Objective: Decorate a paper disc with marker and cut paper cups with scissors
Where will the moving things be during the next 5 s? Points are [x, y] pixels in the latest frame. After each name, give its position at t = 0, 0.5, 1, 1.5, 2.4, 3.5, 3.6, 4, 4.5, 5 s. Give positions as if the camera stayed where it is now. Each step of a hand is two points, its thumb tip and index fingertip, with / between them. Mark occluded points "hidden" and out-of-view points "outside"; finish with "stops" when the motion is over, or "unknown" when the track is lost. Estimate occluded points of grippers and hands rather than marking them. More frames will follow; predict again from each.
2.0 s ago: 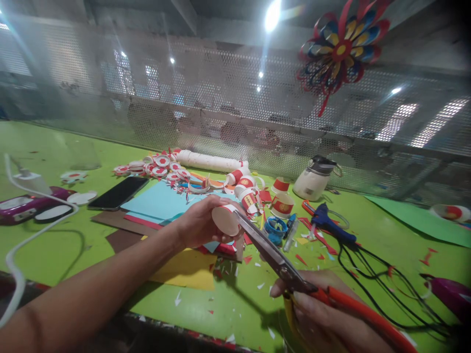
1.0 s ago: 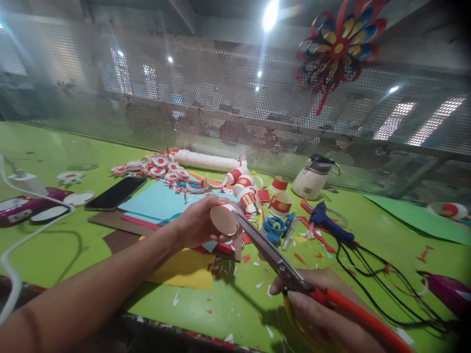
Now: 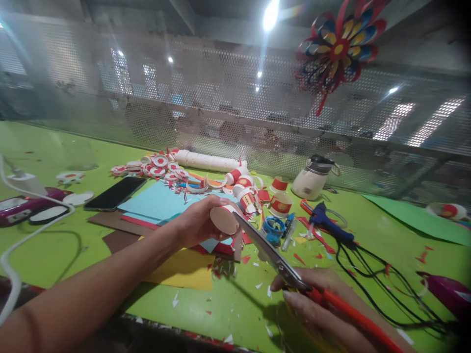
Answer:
red and yellow handled scissors: [299, 283] [303, 269] [270, 265] [264, 270] [271, 287] stops
white paper cup base: [224, 220] [224, 212] [229, 203] [232, 199] [239, 240] [236, 242] [236, 238] [235, 241] [233, 235] [235, 232]
left hand: [228, 203]/[234, 216] [224, 197]/[238, 213] [225, 186]/[242, 193] [224, 188]/[237, 192] [248, 220]/[252, 244] [247, 221]/[248, 243] [247, 220]/[246, 240] [249, 223]/[246, 244] [246, 217]/[246, 238] [242, 210]/[248, 223]
right hand: [291, 296]/[279, 286] [284, 272]/[275, 261] [268, 274]/[264, 254] [272, 280]/[262, 263] [249, 238]/[249, 229] [247, 242]/[248, 242] [248, 240]/[249, 241] [248, 239]/[246, 243] [250, 234]/[246, 234] [240, 244]/[246, 214]

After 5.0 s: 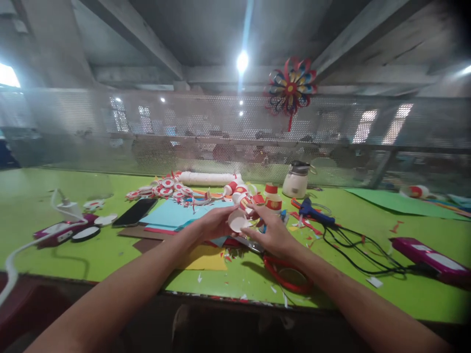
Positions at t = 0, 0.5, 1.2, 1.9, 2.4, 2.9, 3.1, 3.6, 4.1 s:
red and yellow handled scissors: [271, 261] [271, 261] [271, 261] [271, 261] [268, 256] [269, 253] [271, 242] [267, 210] [265, 226]
white paper cup base: [238, 222] [244, 220] [254, 214] [231, 198] [226, 197] [224, 193] [222, 192] [218, 191] [224, 195]
thin curved paper cup strip: hidden hidden [247, 206] [257, 206] hidden hidden hidden hidden [239, 263]
left hand: [241, 205]/[248, 215] [243, 207]/[252, 212] [248, 204]/[258, 205] [225, 193]/[233, 185] [221, 191]/[228, 182] [219, 188]/[226, 182] [216, 186]/[222, 181] [215, 185]/[219, 179] [220, 190]/[226, 189]
right hand: [244, 228]/[245, 207] [238, 235]/[243, 210] [245, 219]/[255, 209] [255, 212]/[257, 221] [291, 272]/[275, 259] [280, 262]/[264, 244] [279, 254]/[264, 234] [258, 221]/[260, 210] [253, 229]/[259, 222]

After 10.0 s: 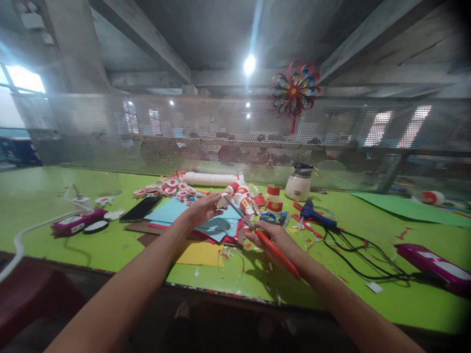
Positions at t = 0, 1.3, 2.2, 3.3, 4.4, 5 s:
left hand: [223, 197]/[229, 195] [222, 202]/[227, 195] [220, 201]/[228, 196] [221, 203]/[229, 197] [213, 201]/[224, 189] [214, 203]/[227, 192]
right hand: [246, 235]/[250, 238] [246, 235]/[262, 245] [248, 233]/[258, 246] [246, 238]/[258, 248] [253, 227]/[258, 245] [256, 225]/[247, 242]

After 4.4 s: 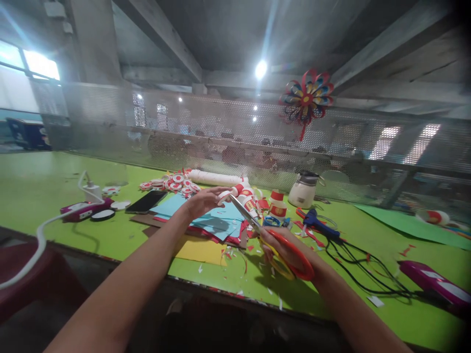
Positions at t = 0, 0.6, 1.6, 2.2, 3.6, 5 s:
left hand: [220, 200]/[231, 190] [221, 202]/[234, 193] [221, 203]/[234, 194] [222, 204]/[234, 197] [224, 203]/[234, 200] [235, 201]/[235, 184]
right hand: [259, 229]/[263, 248] [263, 228]/[252, 244] [262, 227]/[251, 242] [261, 226]/[252, 241] [258, 237]/[273, 260] [257, 241]/[254, 240]

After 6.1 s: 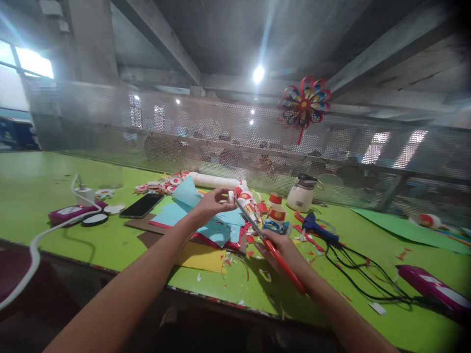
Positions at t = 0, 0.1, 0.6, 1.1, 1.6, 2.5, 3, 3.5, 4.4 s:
right hand: [256, 243]/[252, 241] [256, 243]/[252, 241] [263, 248]/[255, 246] [264, 249]/[256, 248] [263, 247]/[255, 244] [267, 245]/[257, 240] [264, 245]/[252, 235] stops

